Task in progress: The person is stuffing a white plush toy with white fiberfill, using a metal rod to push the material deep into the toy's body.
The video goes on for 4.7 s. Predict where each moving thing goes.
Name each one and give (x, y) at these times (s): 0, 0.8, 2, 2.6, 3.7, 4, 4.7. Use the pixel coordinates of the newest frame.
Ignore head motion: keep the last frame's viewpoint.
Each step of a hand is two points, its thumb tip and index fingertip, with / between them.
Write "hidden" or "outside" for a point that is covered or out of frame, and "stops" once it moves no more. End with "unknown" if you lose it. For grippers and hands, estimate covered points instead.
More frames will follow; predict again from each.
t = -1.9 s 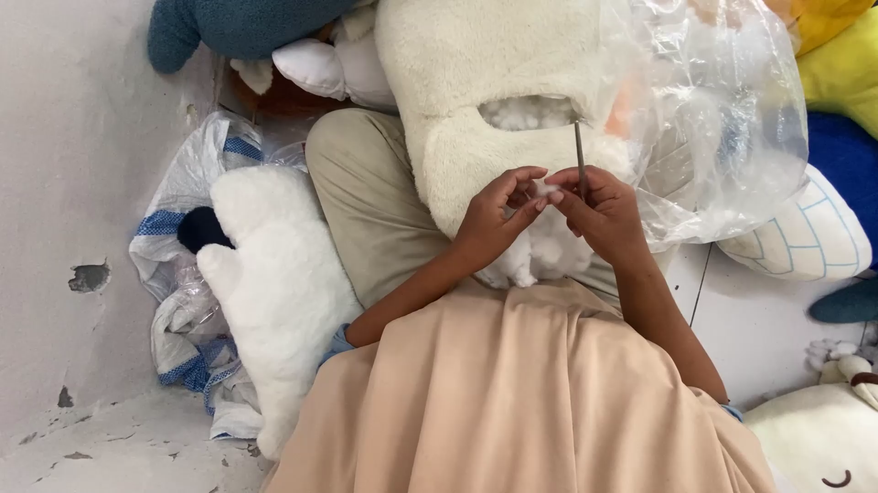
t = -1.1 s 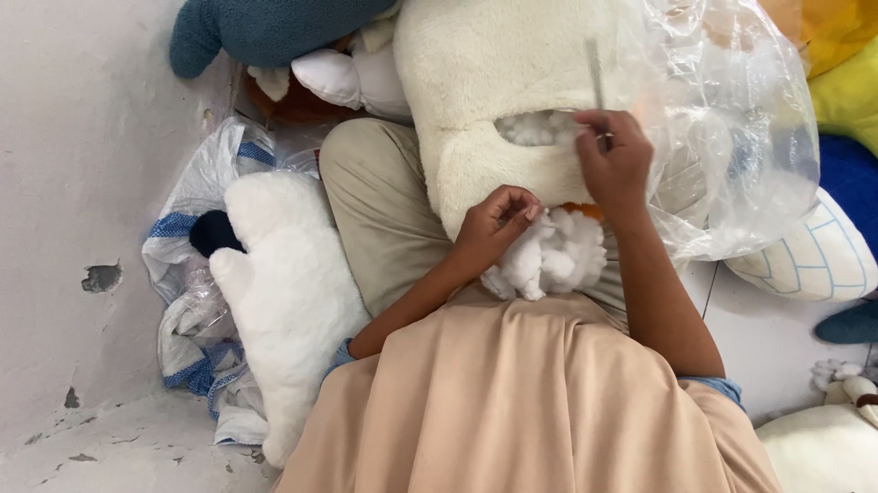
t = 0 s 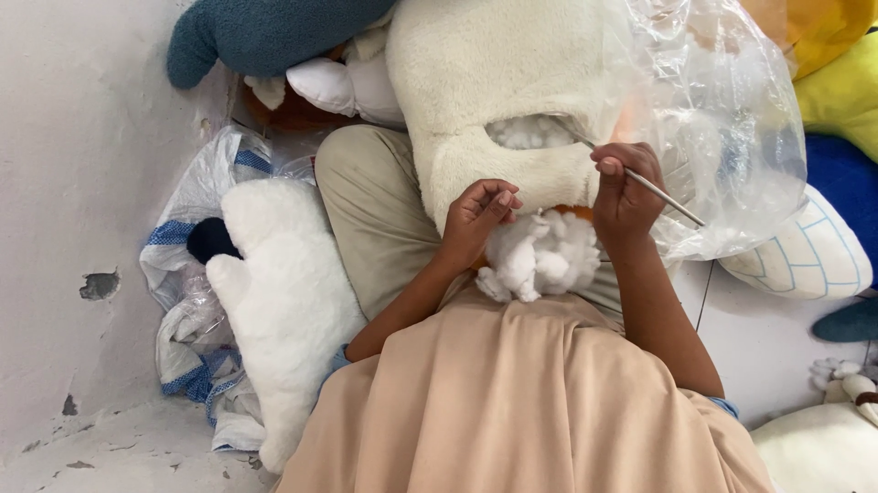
metal rod: (634, 175) (623, 172) (616, 180) (597, 174) (622, 157) (638, 186) (579, 212)
left hand: (508, 193)/(515, 187) (507, 195)/(511, 181) (535, 126)/(529, 127) (530, 133)/(537, 126) (525, 142)/(542, 109) (555, 214)/(548, 200) (543, 288)/(525, 229)
right hand: (605, 159)/(594, 153) (600, 160)/(588, 158) (600, 168)/(589, 160) (578, 162)/(571, 149) (619, 154)/(604, 148) (619, 174)/(606, 189) (577, 226)/(579, 210)

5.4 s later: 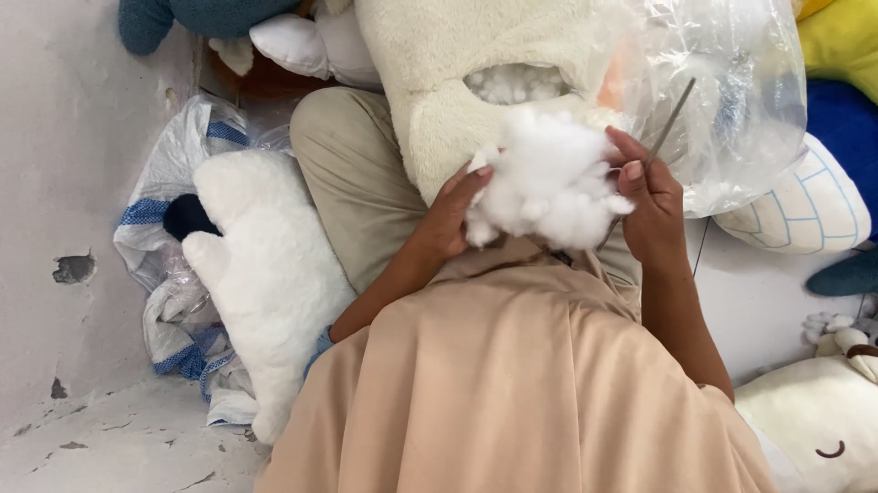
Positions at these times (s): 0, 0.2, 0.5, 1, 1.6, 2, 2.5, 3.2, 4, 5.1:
metal rod: (650, 153) (592, 147) (554, 170) (591, 175) (563, 159) (549, 102) (528, 76) (641, 119) (586, 123) (566, 152)
large clump of white fiberfill: (546, 181) (532, 201) (536, 228) (536, 217) (545, 229) (528, 206) stops
left hand: (486, 171)/(496, 154) (473, 186)/(494, 148) (537, 242)/(530, 202) (511, 206)/(517, 198) (526, 232)/(490, 194) (517, 120)/(514, 101) (523, 85)/(521, 78) (517, 66)/(513, 8) (519, 88)/(517, 27) (526, 81)/(515, 27)
right hand: (634, 164)/(620, 136) (577, 178)/(570, 161) (547, 197)/(540, 188) (580, 205)/(580, 179) (557, 169)/(549, 162) (545, 118)/(553, 107) (526, 104)/(539, 88) (608, 104)/(600, 103) (552, 102)/(552, 90) (534, 124)/(535, 115)

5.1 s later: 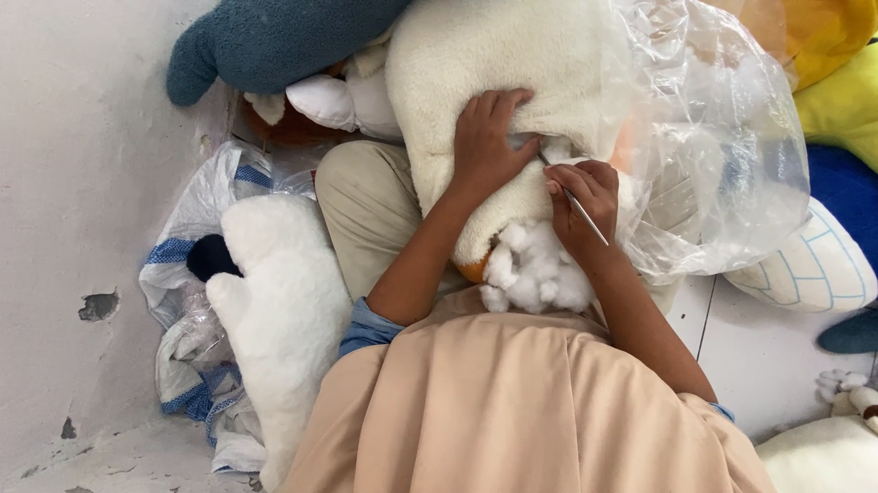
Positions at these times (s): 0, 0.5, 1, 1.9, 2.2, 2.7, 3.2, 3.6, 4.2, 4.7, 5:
metal rod: (576, 205) (596, 194) (582, 198) (708, 198) (677, 182) (606, 195) (605, 198) (567, 115) (659, 137) (592, 160) (601, 159)
left hand: (538, 140)/(529, 95) (521, 134)/(524, 93) (541, 144)/(533, 99) (397, 136)/(391, 149) (382, 160)/(327, 137) (529, 212)/(516, 173) (561, 216)/(562, 192) (534, 156)/(541, 141) (526, 158)/(536, 135) (525, 159)/(537, 133) (524, 159)/(531, 129)
right hand: (546, 180)/(547, 171) (574, 171)/(574, 160) (568, 184)/(565, 175) (692, 185)/(667, 186) (650, 181)/(642, 190) (606, 224)/(598, 214) (571, 208)/(571, 201) (554, 139)/(554, 134) (637, 140)/(607, 142) (558, 151)/(562, 144) (569, 151)/(568, 143)

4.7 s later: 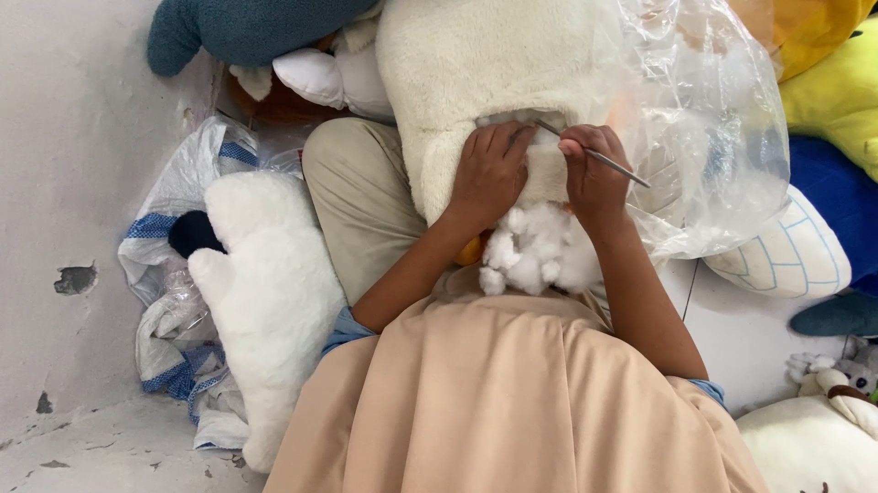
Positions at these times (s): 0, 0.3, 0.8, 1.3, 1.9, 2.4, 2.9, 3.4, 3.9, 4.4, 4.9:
metal rod: (593, 153) (602, 153) (641, 152) (750, 203) (610, 190) (612, 188) (582, 188) (585, 190) (575, 181) (613, 131) (630, 132)
small tuft of white fiberfill: hidden hidden hidden hidden hidden hidden (545, 202) (544, 204) (542, 202) (470, 153) (489, 160)
left hand: (523, 150)/(536, 124) (521, 151)/(530, 120) (546, 153)/(551, 125) (504, 141)/(503, 142) (347, 152)/(316, 152) (541, 214)/(543, 185) (545, 206)/(548, 176) (547, 212)/(538, 167) (543, 206)/(544, 189) (463, 136)/(470, 122) (495, 162)/(495, 136)
right hand: (560, 143)/(562, 136) (570, 143)/(569, 135) (614, 140)/(602, 135) (748, 188)/(708, 183) (601, 217)/(598, 204) (592, 212)/(593, 207) (561, 217)/(562, 210) (554, 209)/(559, 198) (556, 197)/(558, 203) (584, 137)/(590, 142) (622, 122)/(600, 118)

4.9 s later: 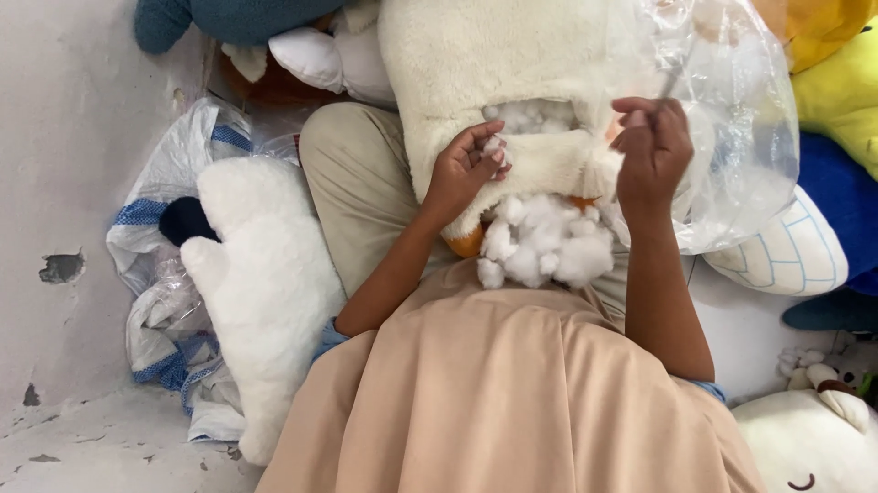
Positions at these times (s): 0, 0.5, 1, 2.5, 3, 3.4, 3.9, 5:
metal rod: (642, 126) (613, 152) (587, 170) (601, 178) (617, 140) (582, 150) (634, 148) (551, 138)
small tuft of white fiberfill: (494, 151) (492, 154) (494, 159) (497, 163) (499, 163) (498, 162) (492, 158) (507, 164)
left hand: (500, 153)/(500, 126) (502, 159)/(493, 142) (498, 155)/(495, 150) (500, 156)/(498, 152) (500, 157)/(498, 151) (501, 157)/(499, 151) (494, 156)/(495, 136) (512, 160)/(505, 157)
right hand: (635, 115)/(611, 111) (579, 137)/(578, 129) (555, 144)/(560, 129) (571, 167)/(562, 157) (570, 118)/(569, 119) (547, 131)/(542, 129) (595, 125)/(587, 131) (532, 159)/(533, 159)

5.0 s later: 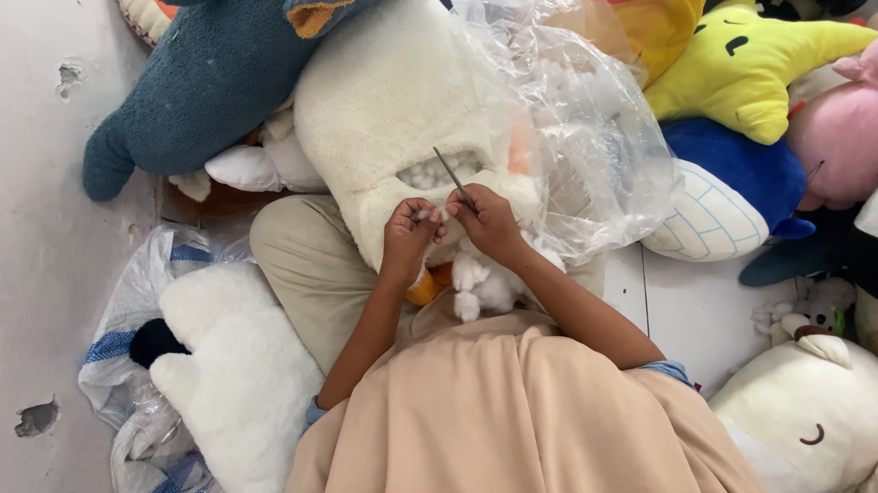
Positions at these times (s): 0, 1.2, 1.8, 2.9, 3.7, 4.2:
metal rod: (458, 185) (535, 157) (513, 178) (519, 192) (500, 190) (482, 221)
left hand: (435, 211)/(430, 209) (431, 221)/(430, 215) (430, 221)/(432, 214) (429, 219)/(430, 211) (430, 213)/(430, 205) (434, 193)/(433, 187)
right hand: (448, 205)/(450, 205) (516, 160)/(497, 164) (482, 172)/(481, 174) (490, 183)/(484, 184) (471, 182)/(466, 182) (446, 204)/(446, 206)

